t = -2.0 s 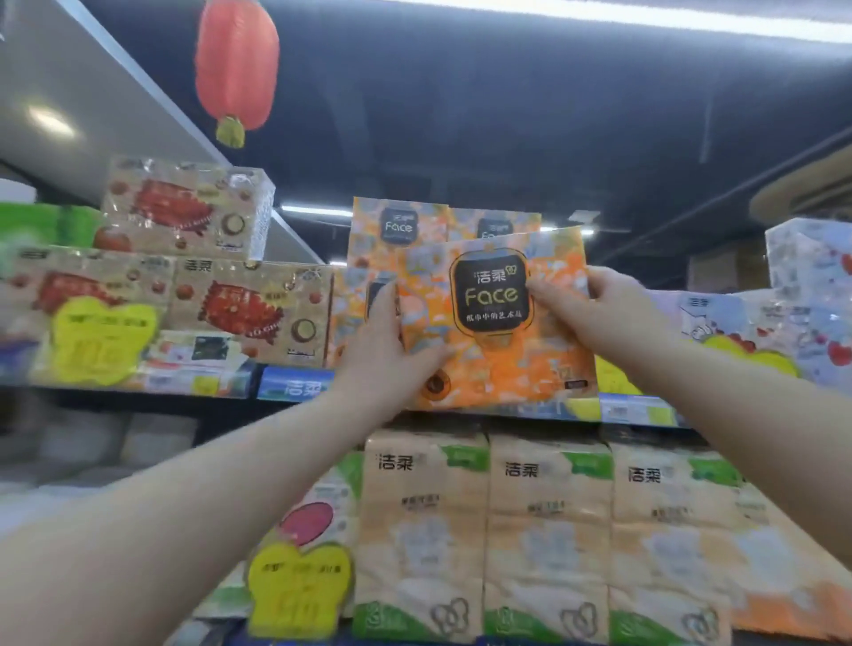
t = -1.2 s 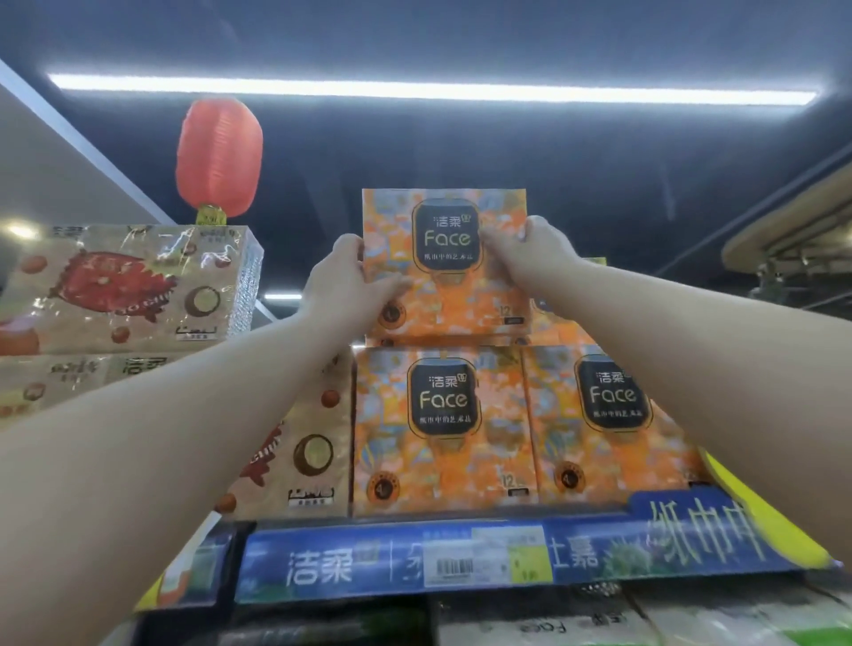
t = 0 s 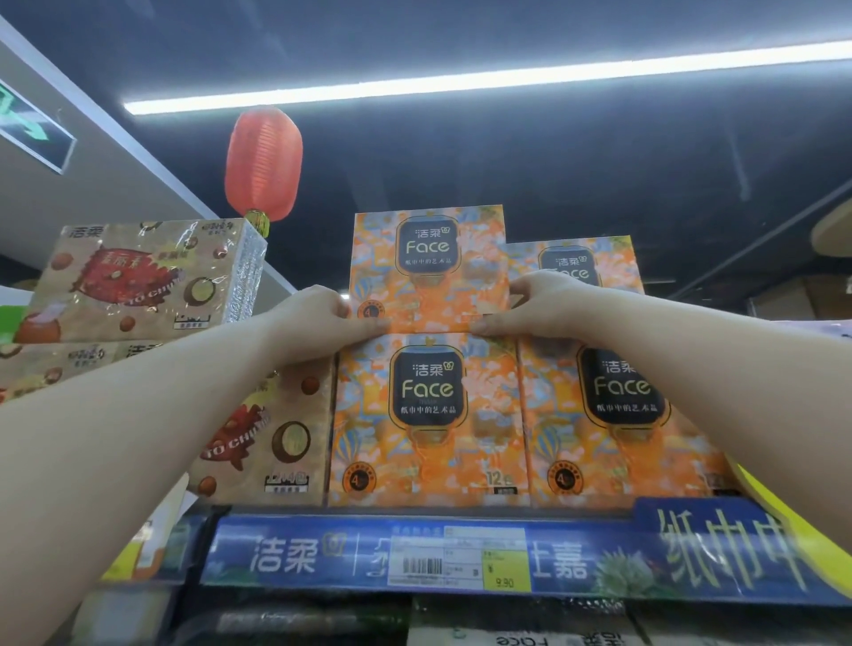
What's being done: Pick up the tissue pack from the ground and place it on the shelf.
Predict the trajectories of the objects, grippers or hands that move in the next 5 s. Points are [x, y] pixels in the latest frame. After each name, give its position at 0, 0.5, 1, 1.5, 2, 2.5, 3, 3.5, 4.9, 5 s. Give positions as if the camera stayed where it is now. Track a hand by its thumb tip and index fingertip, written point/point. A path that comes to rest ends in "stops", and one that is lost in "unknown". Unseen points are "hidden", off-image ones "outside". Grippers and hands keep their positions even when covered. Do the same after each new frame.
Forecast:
left hand: [392, 321]/[361, 342] [396, 324]/[363, 342] [382, 304]/[329, 255] [209, 413]/[157, 335] unknown
right hand: [462, 323]/[495, 294] [461, 324]/[497, 309] [467, 274]/[504, 220] [239, 403]/[247, 338] outside unknown

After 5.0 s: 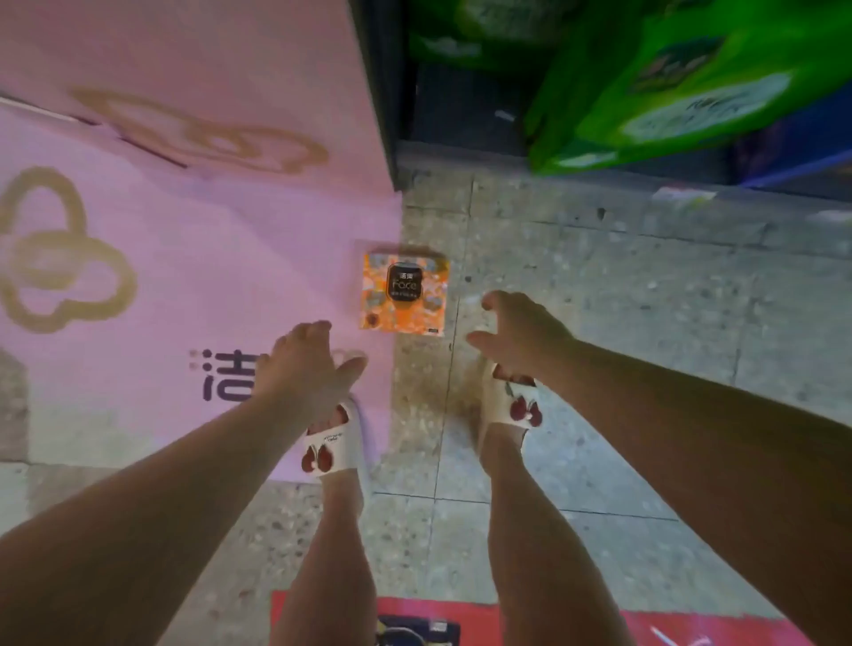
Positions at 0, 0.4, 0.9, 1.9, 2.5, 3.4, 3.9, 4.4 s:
left hand: [362, 352]/[325, 318] [370, 307]/[338, 293] [384, 304]/[372, 303] unknown
right hand: [464, 334]/[481, 304] [427, 322]/[449, 306] [408, 320]/[426, 304] unknown

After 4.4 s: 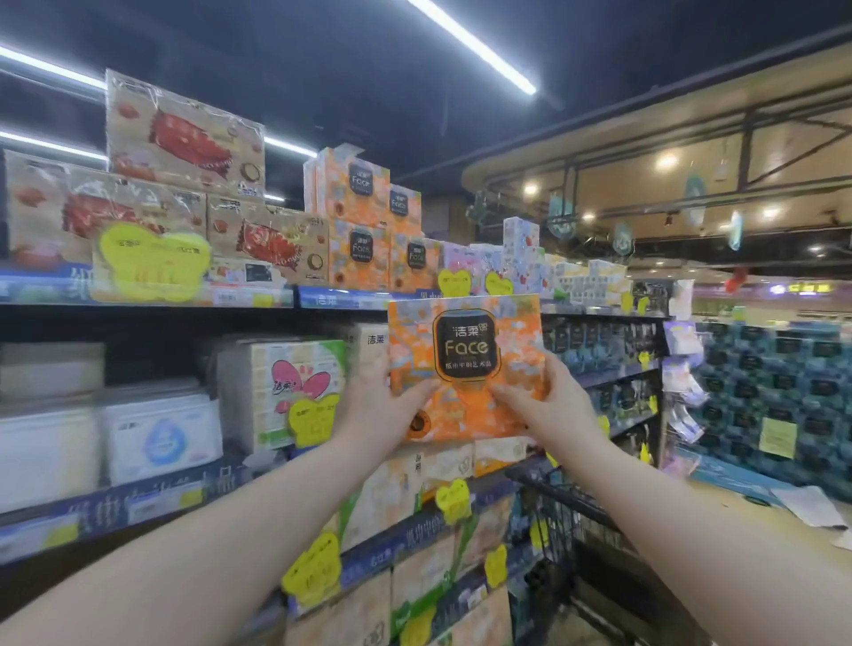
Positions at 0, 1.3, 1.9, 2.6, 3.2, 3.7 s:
orange Face tissue pack: [467, 368] [439, 222] [421, 192] [404, 205] stops
left hand: [435, 377]/[414, 359] [426, 234]/[401, 198] [375, 182]/[355, 145] [369, 190]/[348, 148] [372, 198]/[352, 162] [375, 210]/[361, 175]
right hand: [491, 379]/[518, 347] [447, 234]/[457, 227] [430, 204]/[434, 198] [414, 213]/[419, 218] [415, 224]/[417, 221] [416, 224]/[419, 223]

